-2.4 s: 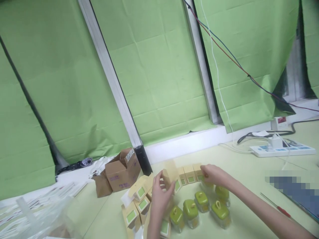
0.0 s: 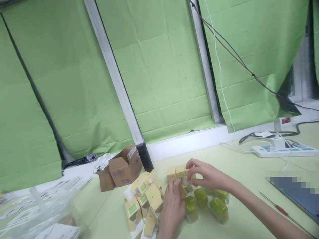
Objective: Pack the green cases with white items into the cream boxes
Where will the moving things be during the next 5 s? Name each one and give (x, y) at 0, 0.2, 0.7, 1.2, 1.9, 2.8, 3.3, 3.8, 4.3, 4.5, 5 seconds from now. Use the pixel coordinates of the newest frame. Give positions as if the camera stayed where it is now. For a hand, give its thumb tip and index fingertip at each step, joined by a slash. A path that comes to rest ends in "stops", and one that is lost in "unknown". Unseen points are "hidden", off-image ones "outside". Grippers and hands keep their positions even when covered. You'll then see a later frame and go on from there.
cream box with green label: (182, 189) (187, 189) (183, 172) (175, 172) (146, 178) (96, 221) stops
cream box with green label: (190, 172) (190, 172) (190, 172) (190, 172) (191, 173) (175, 184) (165, 180) (159, 180) (146, 174) (151, 185) (142, 194)
cream box with green label: (181, 171) (181, 171) (181, 171) (181, 171) (181, 171) (181, 171) (181, 171) (181, 171) (181, 171) (179, 175) (172, 175)
green case with white item: hidden hidden (208, 157) hidden hidden (217, 178) stops
green case with white item: hidden hidden hidden hidden hidden (177, 180) (189, 172) (192, 179) (194, 186) stops
left hand: (180, 201)/(184, 183) (180, 196)/(188, 183) (187, 180)/(178, 169) (176, 169)/(177, 169) (149, 176)/(132, 176) (176, 190)/(174, 179) (167, 189)/(163, 174) (164, 172)/(167, 174) (150, 173)/(139, 172) (152, 171)/(137, 167) (177, 182)/(172, 166)
right hand: (191, 178)/(188, 180) (195, 188)/(189, 185) (208, 152)/(205, 156) (200, 176)/(190, 162) (186, 169)/(184, 164) (183, 180)/(180, 183) (192, 165)/(191, 168) (182, 183)/(170, 177) (175, 170)/(173, 164) (180, 171)/(179, 165) (183, 175)/(183, 169)

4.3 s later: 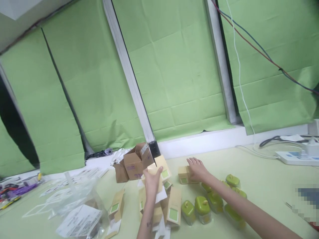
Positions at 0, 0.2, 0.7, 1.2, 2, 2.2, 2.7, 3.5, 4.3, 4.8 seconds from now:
cream box with green label: (159, 169) (164, 180) (156, 187) hidden hidden hidden hidden hidden hidden hidden
cream box with green label: (192, 175) (193, 173) (188, 172) (192, 186) (168, 172) (168, 171) (165, 177) (160, 188) hidden hidden
cream box with green label: (183, 175) (183, 175) (183, 175) (183, 175) (183, 175) (183, 175) (183, 175) (187, 176) (173, 171) (178, 172)
left hand: (163, 168)/(152, 167) (165, 167)/(151, 162) (190, 180)/(185, 164) (185, 189)/(192, 181) (173, 171)/(171, 168) (173, 168)/(173, 168) unknown
right hand: (186, 169)/(184, 162) (191, 169)/(191, 164) (196, 174)/(196, 168) (195, 184)/(193, 185) (195, 184)/(186, 177) (183, 176)/(175, 172) (178, 169)/(176, 162) (196, 174)/(198, 180) (193, 168)/(193, 164) (188, 172)/(179, 165)

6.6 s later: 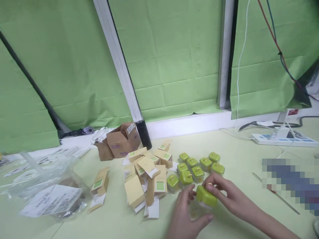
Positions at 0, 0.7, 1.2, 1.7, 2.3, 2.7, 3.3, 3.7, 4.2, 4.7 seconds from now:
cream box with green label: (134, 190) (134, 190) (121, 204) (116, 226) (116, 226) (116, 226) (116, 226) (116, 226) hidden hidden
green case with white item: (173, 182) (174, 182) (184, 181) (211, 186) (205, 193) (202, 187) stops
green case with white item: (186, 178) (186, 178) (186, 178) (186, 178) (186, 178) (189, 173) (212, 181) stops
green case with white item: (206, 197) hidden hidden hidden hidden hidden (227, 189) stops
green case with white item: (182, 168) (182, 168) (182, 168) (182, 168) (182, 168) (182, 167) (182, 165) (180, 165) (196, 149) hidden
clear plastic cover: (200, 208) (175, 206) (175, 206) (175, 206) (174, 200) stops
left hand: (207, 218)/(193, 187) (175, 186)/(171, 179) (177, 188)/(169, 174) (212, 224)/(197, 190) (165, 218)/(181, 199) (191, 188)/(183, 167) (184, 175)/(182, 158) (183, 172)/(178, 157) (181, 156)/(178, 151) unknown
right hand: (208, 183)/(209, 191) (177, 181)/(173, 177) (186, 172)/(187, 177) (213, 179)/(214, 183) (202, 186)/(201, 183) (193, 167)/(194, 170) (192, 165)/(189, 164) (178, 163)/(177, 159) (191, 148)/(190, 143) (185, 147)/(184, 143)

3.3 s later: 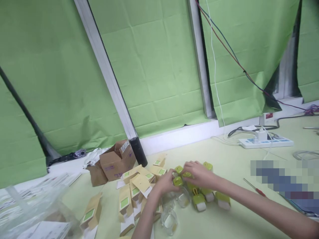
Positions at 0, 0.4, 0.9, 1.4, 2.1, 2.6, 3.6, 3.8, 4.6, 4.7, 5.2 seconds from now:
green case with white item: (194, 187) (194, 187) (194, 187) (194, 187) (194, 187) (193, 184) (228, 179) (231, 187) stops
green case with white item: (212, 180) (212, 180) (212, 180) (212, 180) (212, 180) (212, 180) (212, 180) (212, 180) (213, 176) (213, 176) (218, 154)
green case with white item: (188, 177) (188, 177) (188, 177) (188, 177) (189, 174) (223, 169) hidden hidden hidden hidden hidden
green case with white item: (177, 181) (177, 181) (190, 162) hidden hidden (198, 161) stops
left hand: (181, 192)/(178, 173) (180, 188)/(174, 172) (177, 171)/(174, 165) unknown
right hand: (187, 180)/(185, 178) (174, 179)/(173, 174) (185, 161)/(184, 156) (180, 161)/(179, 157) (186, 172)/(185, 170) (224, 163)/(227, 168) (226, 172)/(228, 178) (223, 175)/(221, 178) (213, 162)/(212, 160) (212, 171)/(213, 170) (216, 148)/(218, 149)

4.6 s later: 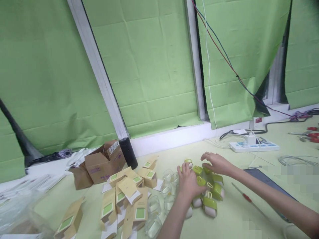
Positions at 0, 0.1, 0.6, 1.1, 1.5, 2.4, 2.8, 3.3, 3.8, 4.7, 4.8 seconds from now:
green case with white item: (200, 181) (201, 180) (207, 158) hidden hidden hidden hidden hidden hidden hidden hidden
green case with white item: (197, 171) (197, 171) (197, 170) (199, 166) (203, 156) hidden hidden hidden hidden hidden hidden
green case with white item: hidden hidden hidden hidden hidden (161, 214) (152, 233) (152, 232) (155, 235) (151, 222) (152, 223)
thin metal tool with red grip: (247, 198) (247, 198) (247, 198) (247, 198) (247, 198) (225, 189) (174, 222) outside (168, 235) (182, 230) (183, 231)
left hand: (209, 189)/(198, 174) (208, 189)/(198, 177) (202, 176)/(194, 166) (201, 175)/(191, 168) (202, 172)/(193, 167) (157, 200)/(164, 203) (151, 221)/(156, 218) (149, 220)/(159, 225) (155, 226)/(162, 228) (156, 234)/(152, 213) (157, 233)/(152, 213)
right hand: (202, 166)/(201, 164) (200, 175)/(201, 175) (206, 151)/(207, 153) (196, 161)/(195, 159) (207, 152)/(208, 156) (219, 187)/(222, 192) (165, 217)/(171, 227) outside outside (174, 224)/(165, 212) (173, 225)/(165, 213)

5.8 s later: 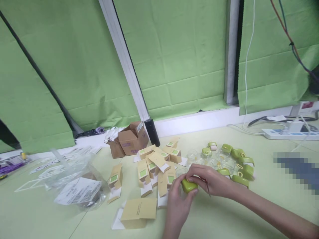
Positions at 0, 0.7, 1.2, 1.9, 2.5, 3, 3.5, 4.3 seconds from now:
green case with white item: (189, 185) (183, 187) (177, 178) (202, 219) (202, 205) (201, 194) stops
green case with white item: hidden hidden hidden hidden (202, 188) (180, 168) (177, 172) (178, 175)
thin metal tool with red grip: (207, 186) hidden hidden (211, 172) (210, 168) (196, 163) (187, 170) (200, 181)
left hand: (195, 190)/(188, 176) (189, 189)/(182, 179) (179, 179)/(174, 171) (205, 230)/(209, 219) (212, 188)/(205, 175) (175, 159)/(181, 159) (176, 166)/(177, 168) (176, 168)/(180, 173)
right hand: (191, 180)/(188, 184) (186, 181)/(183, 181) (179, 179)/(177, 181) (213, 171)/(207, 173) (214, 170)/(210, 172) (191, 160)/(189, 164) (187, 169)/(190, 176) (191, 180)/(180, 178)

